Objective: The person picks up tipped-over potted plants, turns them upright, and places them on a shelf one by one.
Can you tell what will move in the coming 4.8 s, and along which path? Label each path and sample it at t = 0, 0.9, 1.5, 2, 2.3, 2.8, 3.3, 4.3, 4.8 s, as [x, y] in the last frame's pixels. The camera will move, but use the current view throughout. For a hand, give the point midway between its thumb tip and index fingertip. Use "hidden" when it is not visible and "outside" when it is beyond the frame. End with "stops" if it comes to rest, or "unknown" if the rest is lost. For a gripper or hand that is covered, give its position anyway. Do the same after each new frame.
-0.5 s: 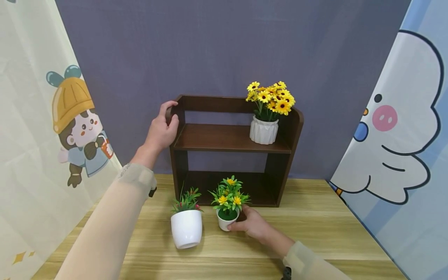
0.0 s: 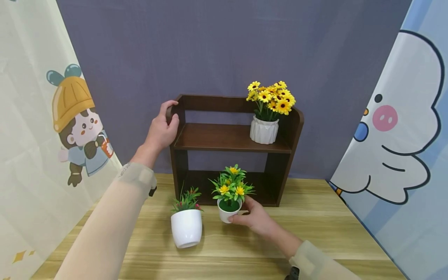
small white pot with yellow flowers and green leaves: [230, 200] [235, 167] [232, 141] [232, 128] [232, 123] [232, 120] stops
right hand: [233, 210] [238, 180] [235, 157] [234, 142] [235, 135] stops

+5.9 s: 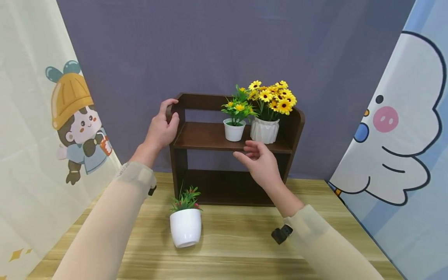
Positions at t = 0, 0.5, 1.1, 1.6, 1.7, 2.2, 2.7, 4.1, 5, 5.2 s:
right hand: [242, 148] [243, 186] [233, 213] [215, 226] [212, 227] [203, 228] [197, 227] [192, 229] [196, 227] [197, 226]

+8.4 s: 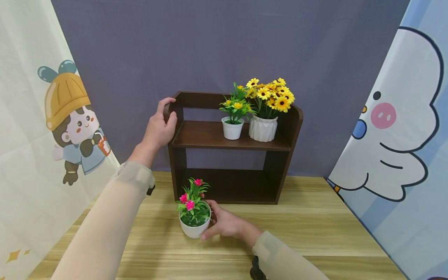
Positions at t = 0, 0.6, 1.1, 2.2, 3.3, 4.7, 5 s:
round white pot with pink flowers: [195, 212] [194, 212] [195, 212] [201, 206] [205, 166] [202, 125] [202, 122]
right hand: [202, 221] [200, 222] [200, 221] [206, 215] [210, 175] [206, 133] [204, 132]

